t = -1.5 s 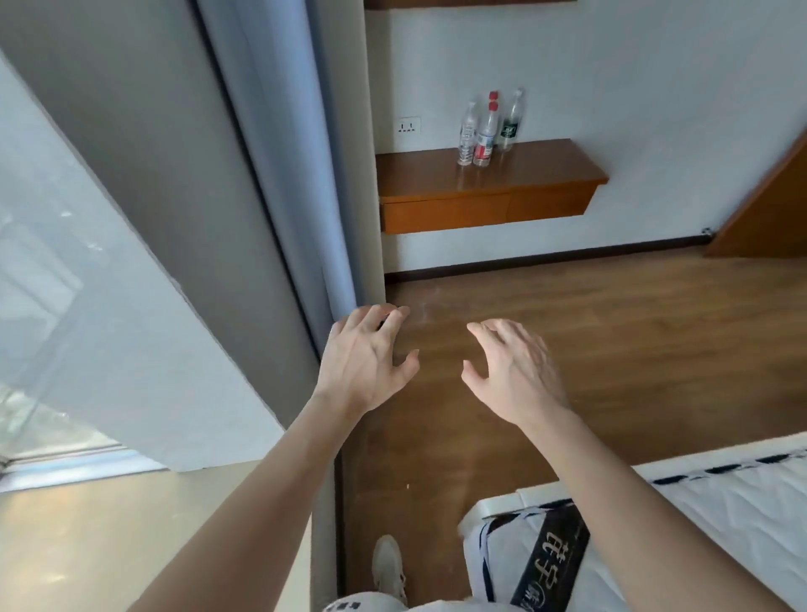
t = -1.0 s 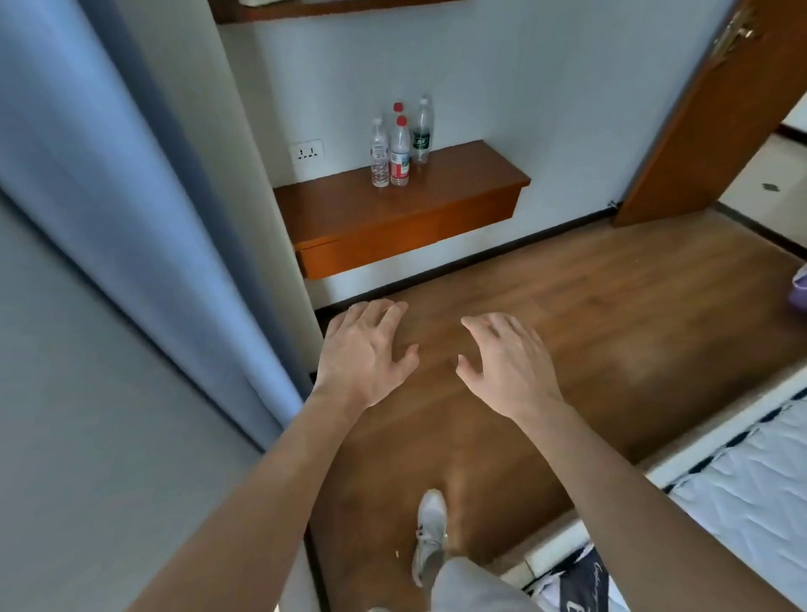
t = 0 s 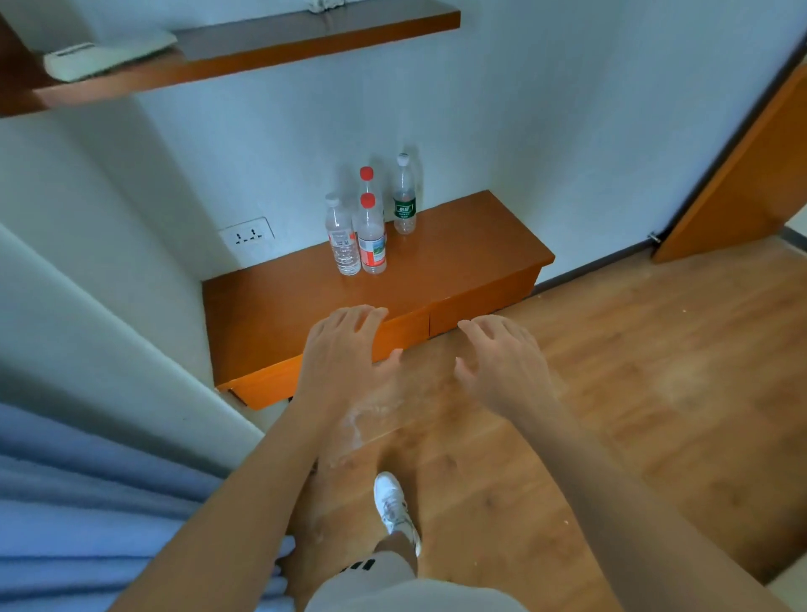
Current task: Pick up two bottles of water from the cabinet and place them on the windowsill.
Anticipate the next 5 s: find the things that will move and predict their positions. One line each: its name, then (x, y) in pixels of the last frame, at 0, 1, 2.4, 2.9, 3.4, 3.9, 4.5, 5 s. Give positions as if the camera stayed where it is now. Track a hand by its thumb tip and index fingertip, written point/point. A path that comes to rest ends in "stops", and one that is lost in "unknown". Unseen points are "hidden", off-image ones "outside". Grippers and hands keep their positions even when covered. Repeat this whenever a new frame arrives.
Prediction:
clear water bottle with white cap: (342, 237) (342, 237) (326, 192) (280, 198) (236, 273) (283, 500) outside hidden
red-capped water bottle with red and blue label: (371, 236) (371, 236) (376, 188) (342, 183) (277, 223) (252, 387) outside hidden
left hand: (399, 346)/(382, 311) (336, 257)/(318, 246) (349, 194)/(326, 183) (307, 192)/(274, 187) (267, 250)/(229, 267) (300, 437)/(258, 503) outside unknown
right hand: (456, 361)/(463, 327) (394, 245)/(399, 231) (355, 199)/(376, 182) (324, 200)/(335, 178) (282, 241)/(260, 228) (288, 412)/(235, 408) outside unknown

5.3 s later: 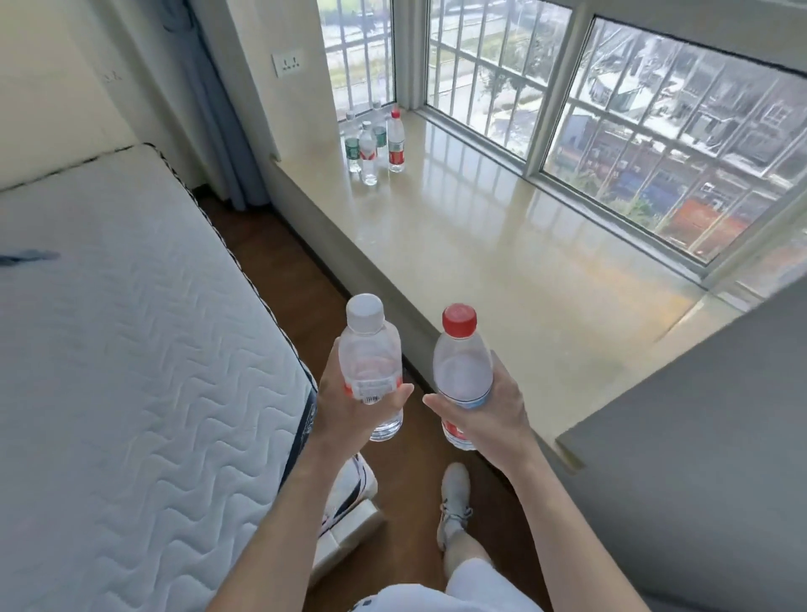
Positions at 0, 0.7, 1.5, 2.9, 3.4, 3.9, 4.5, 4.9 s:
clear water bottle with white cap: (371, 366) (333, 210) (214, 119) (332, 54) (381, 100) (413, 155) (422, 156) (424, 172)
red-capped water bottle with red and blue label: (462, 375) (396, 206) (280, 114) (377, 69) (405, 103) (439, 174) (445, 185) (448, 194)
left hand: (412, 390)/(368, 338) (368, 214)/(328, 198) (241, 125)/(214, 114) (336, 72)/(337, 66) (380, 115)/(385, 112) (412, 169)/(417, 162) (420, 170)/(428, 159) (417, 187)/(422, 180)
right hand: (424, 400)/(454, 356) (381, 218)/(387, 197) (258, 116)/(269, 107) (355, 71)/(369, 69) (386, 102)/(406, 113) (422, 171)/(436, 179) (426, 181)/(439, 188) (427, 197)/(439, 197)

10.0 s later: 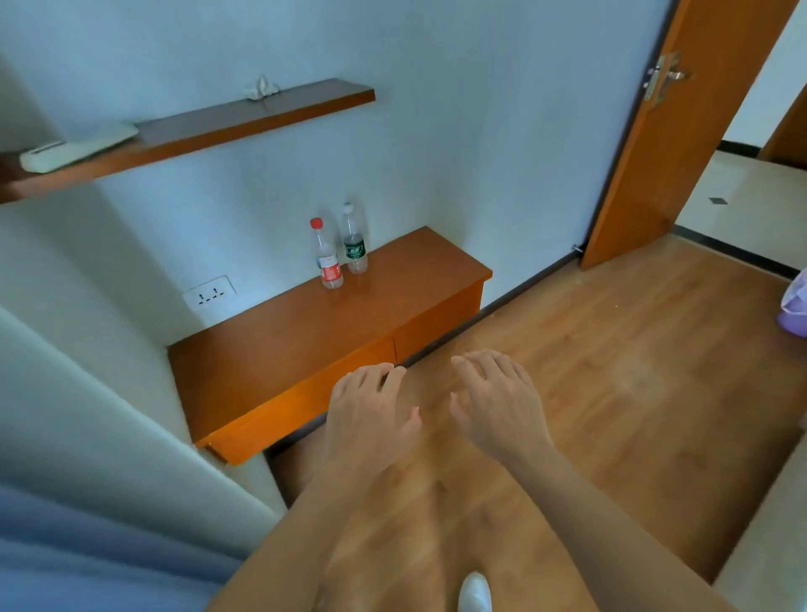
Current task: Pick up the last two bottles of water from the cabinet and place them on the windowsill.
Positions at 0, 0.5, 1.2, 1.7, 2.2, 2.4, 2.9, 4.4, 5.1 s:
red-capped water bottle with red label: (325, 255) (325, 255) (325, 255) (324, 254) (327, 255) (326, 248) (309, 226) outside hidden
green-label water bottle with white and green cap: (354, 240) (354, 240) (354, 240) (352, 240) (355, 242) (355, 226) (337, 210) outside hidden
left hand: (419, 405)/(403, 371) (398, 289)/(383, 272) (335, 250)/(323, 246) (341, 251)/(315, 248) (341, 246)/(321, 246) (343, 240)/(319, 233) (329, 214)/(305, 212) outside unknown
right hand: (447, 401)/(457, 368) (423, 290)/(427, 270) (368, 237)/(369, 224) (351, 248)/(361, 233) (341, 243)/(354, 242) (345, 233)/(352, 215) (324, 217)/(330, 205) outside unknown

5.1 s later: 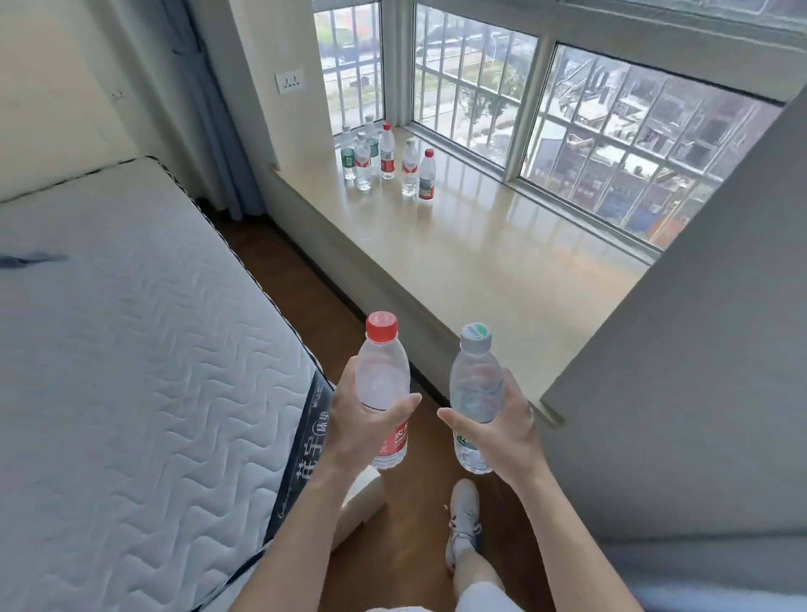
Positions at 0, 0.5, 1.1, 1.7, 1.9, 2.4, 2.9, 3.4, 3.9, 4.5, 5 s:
red-capped water bottle with red label: (383, 389) (382, 230) (288, 181) (232, 115) (235, 104) (263, 69) (320, 65) (354, 93) (376, 150) (388, 171) (384, 186)
green-label water bottle with white and green cap: (477, 396) (432, 233) (340, 186) (290, 125) (286, 114) (305, 77) (356, 79) (380, 105) (399, 157) (408, 180) (410, 200)
left hand: (419, 397)/(386, 361) (402, 249)/(375, 225) (312, 189)/(280, 185) (258, 135)/(234, 118) (258, 124)/(234, 107) (279, 90)/(265, 72) (332, 81)/(329, 71) (355, 105)/(362, 100) (376, 161)/(378, 158) (389, 182)/(394, 174) (380, 202)/(384, 188)
right hand: (437, 414)/(469, 377) (412, 253)/(428, 237) (327, 201)/(336, 190) (277, 136)/(287, 128) (273, 125)/(282, 114) (293, 86)/(305, 80) (341, 89)/(356, 86) (366, 112)/(384, 118) (385, 164)/(400, 168) (395, 188)/(412, 185) (392, 205)/(408, 209)

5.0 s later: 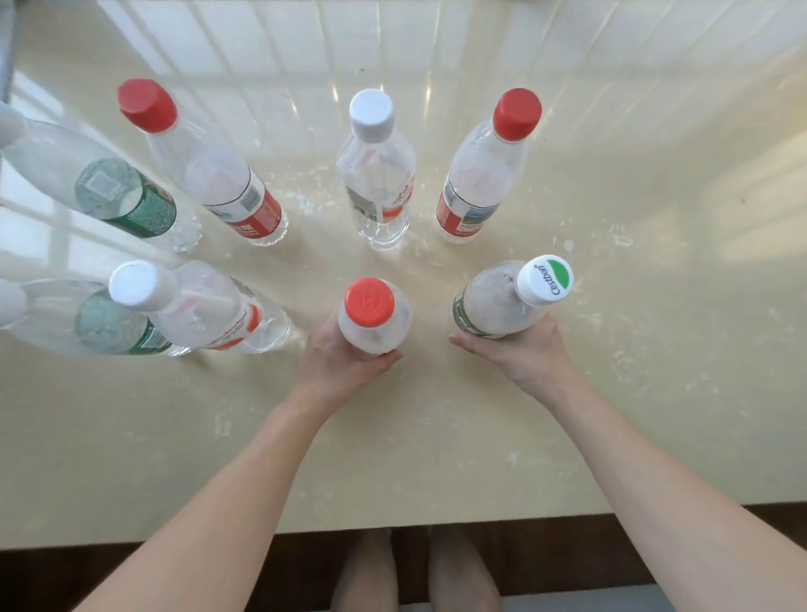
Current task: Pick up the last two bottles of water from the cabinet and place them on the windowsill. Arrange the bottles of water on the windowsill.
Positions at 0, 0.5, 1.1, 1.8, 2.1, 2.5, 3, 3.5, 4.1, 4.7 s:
clear water bottle with white cap: (377, 174) (377, 174) (377, 174) (377, 174) (377, 174) (378, 174) (381, 177) (380, 175) (380, 174) (381, 157)
left hand: (398, 355)/(373, 315) (399, 359)/(370, 309) (398, 364)/(373, 323) (254, 228)/(206, 86) (374, 178)/(334, 119) (413, 197)/(353, 148) (392, 209)/(379, 139) (392, 208)/(381, 143) (382, 211)/(375, 147) (376, 208)/(344, 84)
right hand: (451, 341)/(481, 301) (454, 346)/(478, 310) (455, 356)/(477, 311) (628, 227)/(618, 158) (535, 200)/(546, 115) (466, 211)/(503, 130) (464, 201)/(488, 152) (471, 188)/(484, 151) (469, 219)/(480, 172) (522, 236)/(540, 153)

